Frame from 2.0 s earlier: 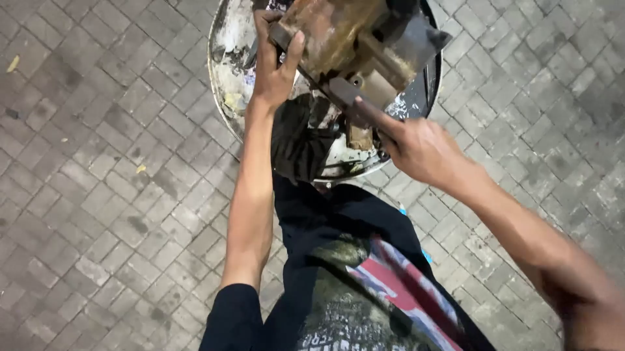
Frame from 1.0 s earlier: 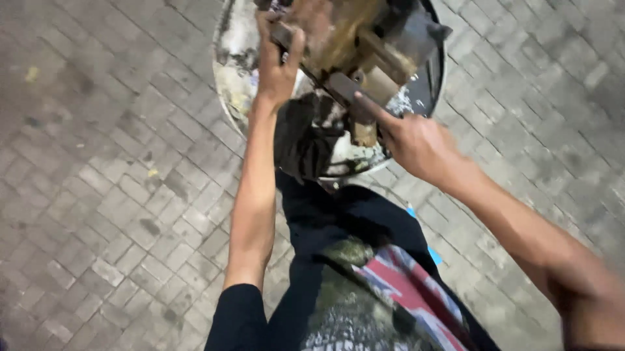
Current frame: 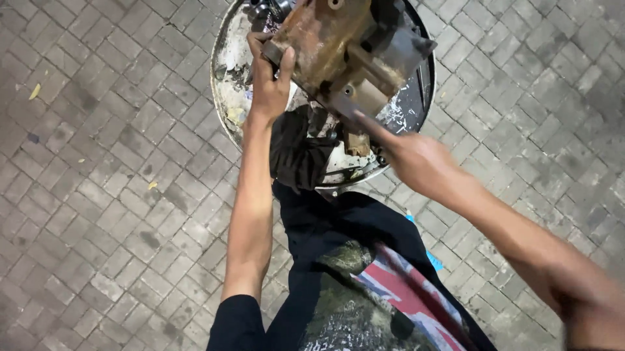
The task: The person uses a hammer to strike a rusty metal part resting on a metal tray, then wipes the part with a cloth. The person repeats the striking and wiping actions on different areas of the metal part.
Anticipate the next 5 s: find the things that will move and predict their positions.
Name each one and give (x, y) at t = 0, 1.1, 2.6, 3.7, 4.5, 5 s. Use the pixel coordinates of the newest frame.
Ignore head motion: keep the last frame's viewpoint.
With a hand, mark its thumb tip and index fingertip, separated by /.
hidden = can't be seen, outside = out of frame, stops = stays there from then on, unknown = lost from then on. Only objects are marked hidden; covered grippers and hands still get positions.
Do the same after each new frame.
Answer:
wire brush with dark handle: (363, 121) (351, 112) (376, 112) (378, 91) (381, 81) (363, 99)
right hand: (396, 145)/(359, 113) (387, 136)/(349, 103) (402, 124)/(379, 107) (390, 88)/(399, 61) (401, 73)/(416, 52) (376, 97)/(385, 67)

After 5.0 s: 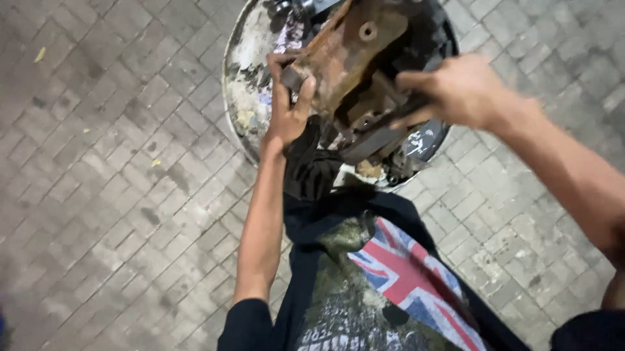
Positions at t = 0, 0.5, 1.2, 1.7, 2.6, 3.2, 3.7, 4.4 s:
wire brush with dark handle: (385, 133) (400, 125) (410, 114) (394, 129) (385, 137) (384, 135) (415, 112) (403, 122)
right hand: (399, 135)/(413, 100) (417, 130)/(434, 96) (427, 114)/(444, 93) (410, 139)/(413, 114) (403, 146)/(408, 111) (397, 143)/(411, 114) (436, 117)/(449, 93) (421, 119)/(430, 88)

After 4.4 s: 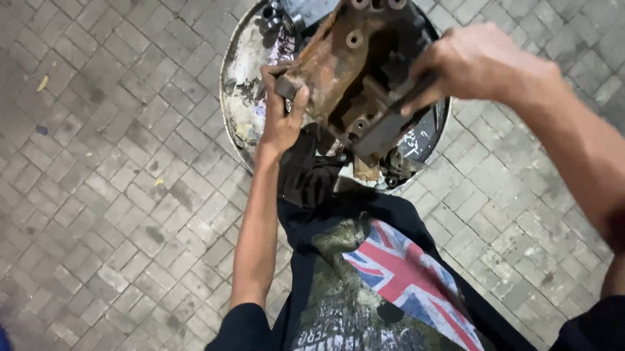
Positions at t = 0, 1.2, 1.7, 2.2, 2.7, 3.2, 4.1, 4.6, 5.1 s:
wire brush with dark handle: (394, 123) (392, 137) (384, 145) (478, 99) (407, 169) (406, 148) (384, 140) (373, 130) (362, 153)
left hand: (305, 88)/(286, 63) (313, 87)/(281, 55) (309, 91)/(273, 59) (305, 91)/(266, 59) (309, 85)/(271, 58) (303, 85)/(286, 60) (302, 86)/(270, 57) (301, 87)/(287, 64) (299, 89)/(291, 68)
right hand: (412, 118)/(418, 88) (397, 146)/(414, 122) (387, 140)/(420, 116) (507, 100)/(502, 137) (428, 182)/(416, 158) (399, 177)/(433, 143) (373, 175)/(395, 134) (345, 165)/(383, 133) (327, 174)/(370, 152)

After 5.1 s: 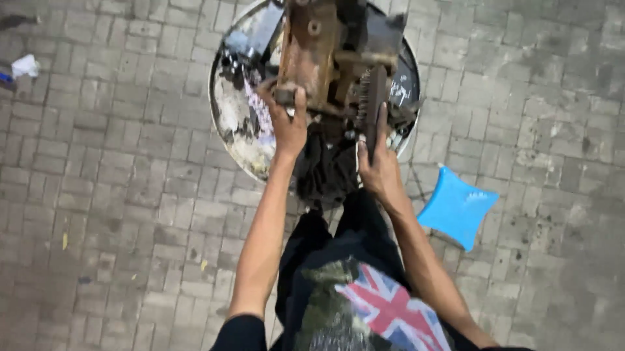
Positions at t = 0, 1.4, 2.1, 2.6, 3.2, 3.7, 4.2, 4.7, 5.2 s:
wire brush with dark handle: (374, 110) (374, 94) (375, 90) (372, 124) (374, 81) (371, 128) (374, 90) (373, 104) (370, 115)
left hand: (299, 89)/(282, 80) (306, 95)/(282, 77) (307, 97)/(282, 83) (302, 94)/(279, 82) (300, 93)/(276, 77) (302, 96)/(280, 82) (304, 102)/(296, 86) (306, 97)/(285, 82) (305, 101)/(284, 84)
right hand: (357, 145)/(380, 106) (356, 112)/(386, 77) (351, 117)/(381, 82) (356, 150)/(381, 120) (355, 109)/(384, 75) (357, 155)/(379, 129) (357, 111)/(384, 81) (355, 133)/(383, 99) (348, 149)/(378, 113)

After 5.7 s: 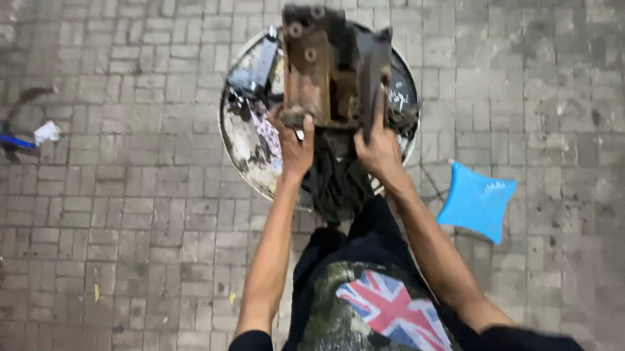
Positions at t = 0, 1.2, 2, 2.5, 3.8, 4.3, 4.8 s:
wire brush with dark handle: (371, 98) (370, 129) (363, 120) (389, 115) (395, 101) (377, 110) (429, 82)
left hand: (316, 120)/(289, 107) (307, 117)/(284, 104) (303, 117)/(285, 104) (302, 115)/(287, 105) (301, 123)/(268, 136) (302, 110)/(266, 128) (348, 160)/(315, 165)
right hand: (357, 132)/(381, 88) (384, 152)/(378, 123) (384, 133)/(373, 108) (410, 121)/(419, 103) (415, 112)/(387, 99) (408, 123)/(377, 112) (446, 95)/(432, 73)

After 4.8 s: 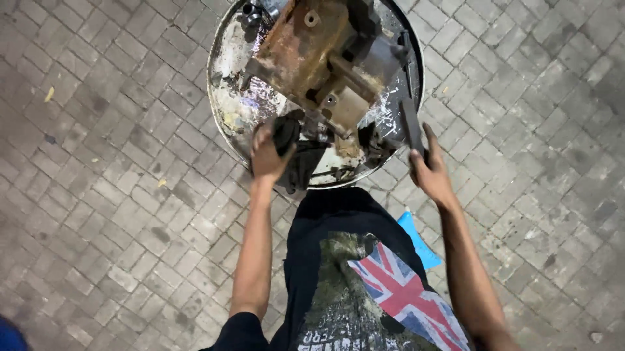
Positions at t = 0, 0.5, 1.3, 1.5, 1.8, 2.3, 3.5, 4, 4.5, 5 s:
wire brush with dark handle: (412, 131) (400, 121) hidden hidden hidden hidden hidden hidden hidden hidden
dark cloth rag: (295, 154) (277, 167) (301, 216) (277, 209) (279, 184) (386, 152) (365, 147) (358, 140) stops
left hand: (301, 143)/(273, 126) (243, 152)/(242, 149) (283, 213)/(285, 211) (200, 199)/(228, 188) (179, 161)/(196, 142) (336, 194)/(337, 190) (339, 128)/(315, 147) (339, 127)/(320, 108) (340, 126)/(321, 113) (339, 131)/(330, 122)
right hand: (415, 152)/(422, 125) (389, 136)/(400, 116) (326, 181)/(305, 152) (340, 193)/(337, 185) (372, 193)/(376, 190) (402, 131)/(399, 128) (367, 148)/(364, 115) (355, 157)/(352, 123) (346, 143)/(342, 104) (342, 122)/(344, 92)

